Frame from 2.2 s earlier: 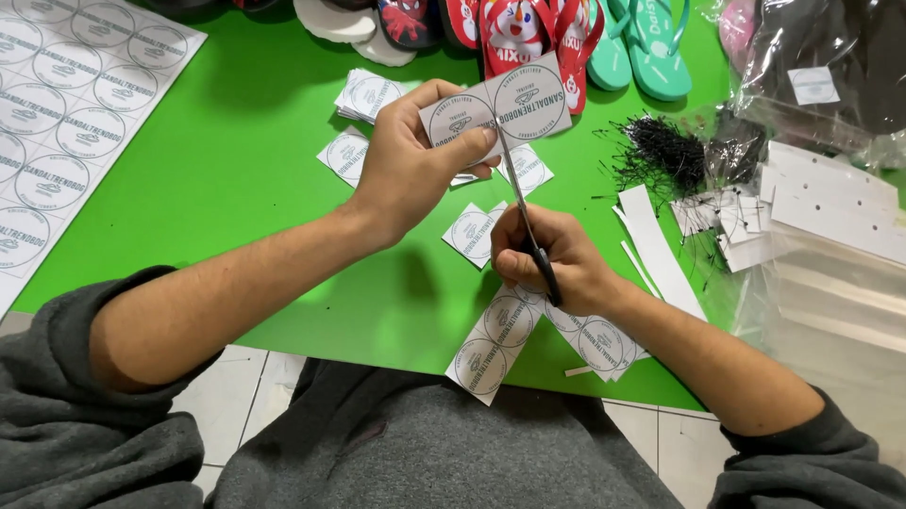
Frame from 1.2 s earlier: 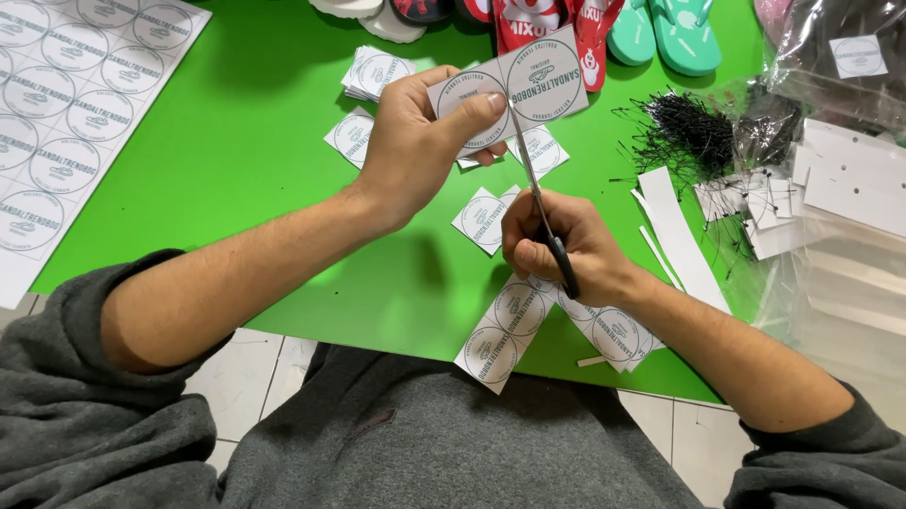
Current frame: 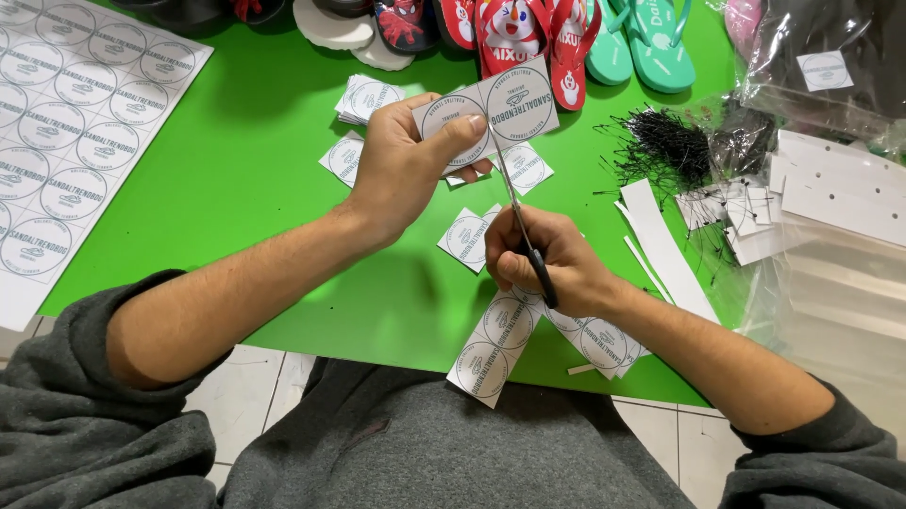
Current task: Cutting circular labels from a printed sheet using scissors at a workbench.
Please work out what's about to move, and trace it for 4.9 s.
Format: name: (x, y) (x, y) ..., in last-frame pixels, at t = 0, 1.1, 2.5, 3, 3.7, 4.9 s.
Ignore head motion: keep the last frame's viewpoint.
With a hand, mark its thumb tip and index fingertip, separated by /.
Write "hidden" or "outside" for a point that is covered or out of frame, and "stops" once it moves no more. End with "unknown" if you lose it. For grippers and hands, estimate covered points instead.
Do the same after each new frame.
short paper label strip: (486, 117) (485, 120) (491, 132) stops
left hand: (483, 119)/(490, 121) (480, 120)/(461, 134) (486, 133)/(474, 146) (486, 132)/(477, 148) stops
right hand: (497, 260)/(497, 260) (497, 254)/(498, 257) (498, 253)/(496, 253) (492, 251)/(486, 253) stops

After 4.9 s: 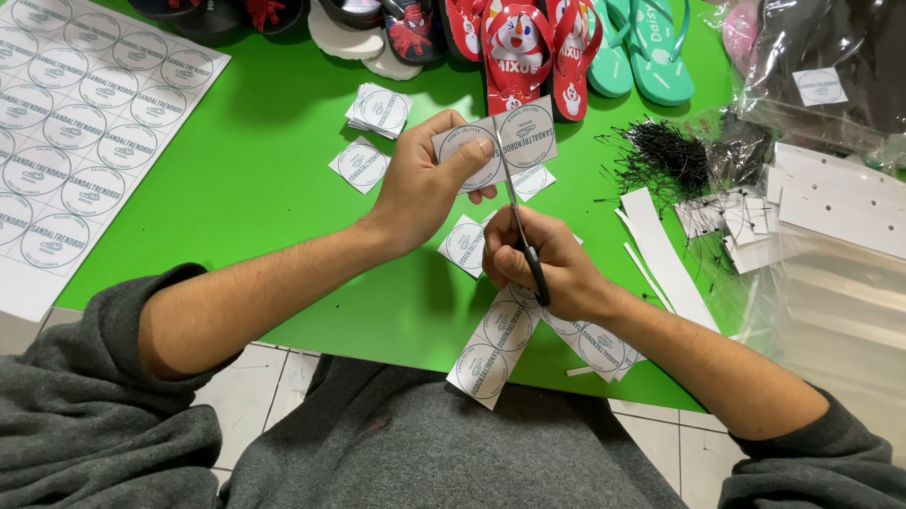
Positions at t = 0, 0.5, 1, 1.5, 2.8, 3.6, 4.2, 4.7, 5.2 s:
black-handled scissors: (521, 230) (519, 229) (517, 226) (519, 226) (552, 197) (587, 184) (609, 175) (605, 173) (614, 164)
short paper label strip: (493, 144) (485, 145) (466, 151) (464, 150) (458, 137) (433, 163) stops
long paper label strip: (563, 322) (563, 322) (563, 322) (563, 322) (563, 322) (563, 322) (559, 267) (542, 182) (540, 110)
square paper label: (464, 246) (464, 246) (464, 246) (464, 246) (464, 246) (484, 255) (450, 273) stops
square paper label: hidden hidden (509, 132) (508, 130) (476, 186) stops
left hand: (490, 143)/(484, 157) (490, 139)/(481, 156) (487, 139)/(479, 155) (486, 137)/(478, 154) (475, 142)/(469, 125) (512, 279)/(511, 223) (507, 213)/(495, 202) (487, 137)/(479, 135) (439, 58)/(420, 67)
right hand: (490, 250)/(482, 254) (483, 248)/(478, 250) (482, 245)/(477, 247) (483, 245)/(478, 246) (525, 220)/(513, 222) (549, 187)/(548, 189) (564, 175)/(568, 181) (534, 184)/(562, 177) (543, 179)/(577, 163)

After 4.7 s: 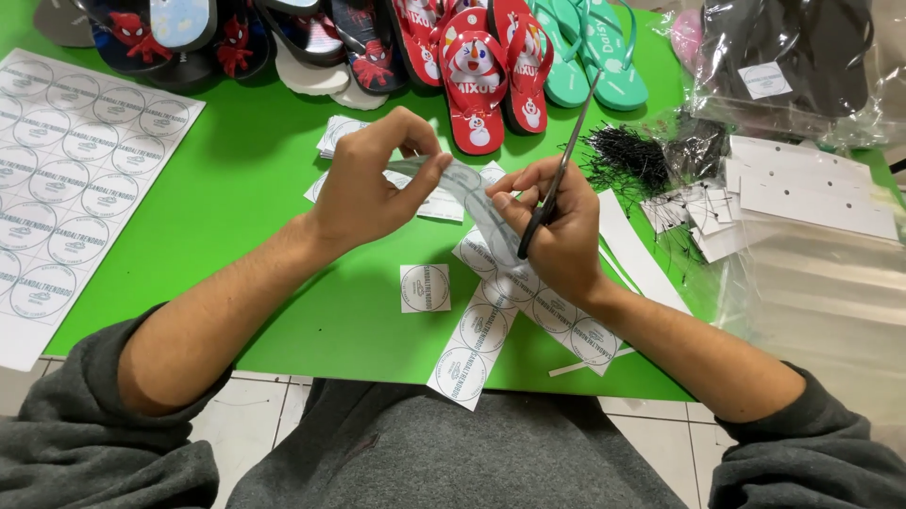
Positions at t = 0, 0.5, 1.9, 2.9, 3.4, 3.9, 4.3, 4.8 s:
black-handled scissors: (558, 178) (565, 169) (549, 180) (497, 228) stops
long paper label strip: (464, 191) (451, 129) (471, 177) (319, 148) (318, 148) (355, 149) (384, 164) (386, 173)
left hand: (444, 155)/(435, 154) (390, 88)/(373, 97) (471, 183)/(469, 215) (397, 139)/(403, 177) (414, 137)/(428, 159) (427, 137)/(437, 145) (456, 163)/(452, 168) (456, 177)/(463, 177)
right hand: (494, 195)/(518, 186) (502, 189)/(532, 172) (491, 206)/(514, 184) (465, 252)/(467, 244) (462, 272)/(463, 256) (458, 277)/(461, 262) (458, 269)/(459, 258) (461, 269)/(456, 256)

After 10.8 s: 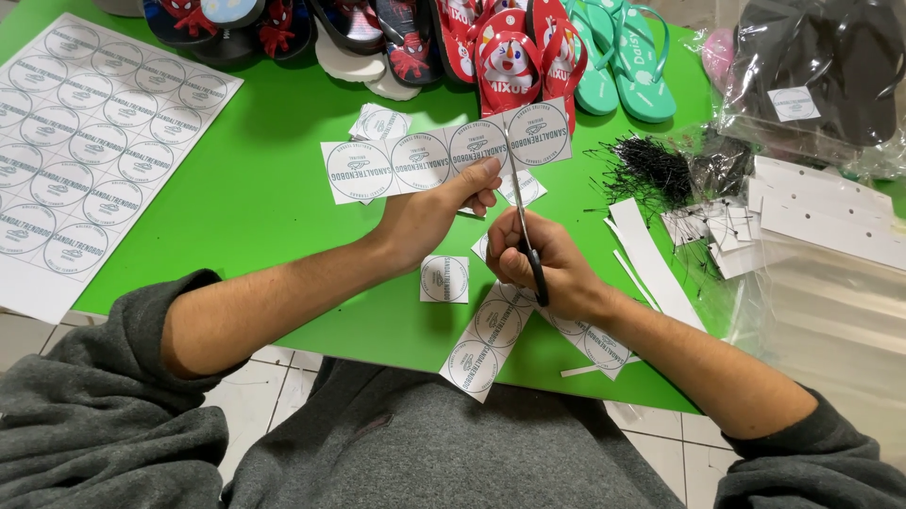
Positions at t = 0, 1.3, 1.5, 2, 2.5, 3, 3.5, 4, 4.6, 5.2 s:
long paper label strip: (447, 154) (453, 158) (452, 158) (450, 157) (454, 161) (449, 159) (446, 151) (440, 149) (425, 146) (429, 139)
left hand: (490, 160)/(498, 194) (491, 169)/(498, 198) (490, 167)/(497, 197) (491, 169)/(498, 199) (493, 173)/(499, 203) (492, 172)/(497, 201) (471, 150)/(461, 125) (448, 145)/(459, 134) (448, 150)/(447, 124) (452, 137)/(443, 110)

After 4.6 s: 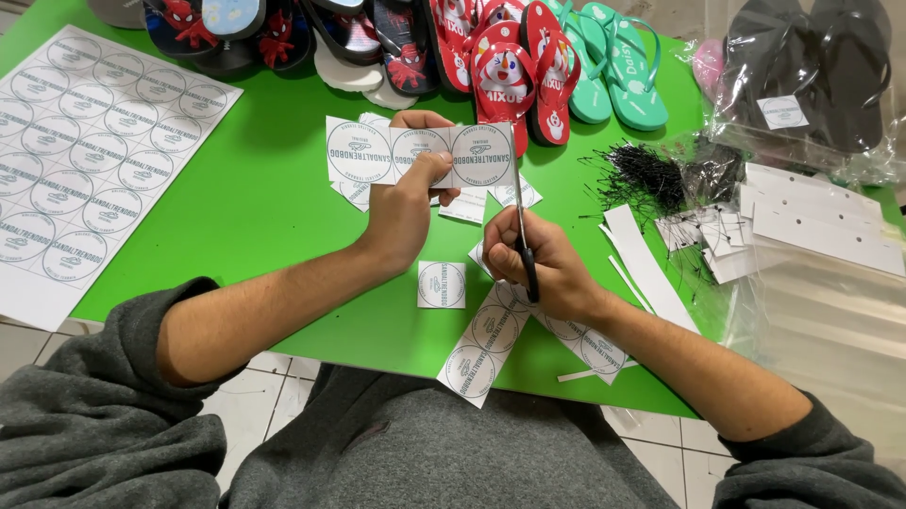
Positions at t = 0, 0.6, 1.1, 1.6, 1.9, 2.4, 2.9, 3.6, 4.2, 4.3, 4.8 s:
black-handled scissors: (521, 223) (524, 229) (522, 223) (503, 238) stops
long paper label strip: (420, 154) (425, 147) (425, 130) (426, 123) (432, 122) (454, 141) (441, 127) (461, 152) (452, 143) stops
left hand: (443, 158)/(442, 133) (447, 146)/(438, 119) (441, 147)/(439, 131) (439, 149)/(454, 151) (445, 155)/(455, 155) (459, 155)/(468, 158) (463, 163)/(470, 165) (479, 177)/(491, 186) (476, 163)/(487, 173) stops
right hand: (489, 247)/(483, 249) (492, 244)/(482, 248) (498, 245)/(484, 250) (477, 276)/(471, 269) stops

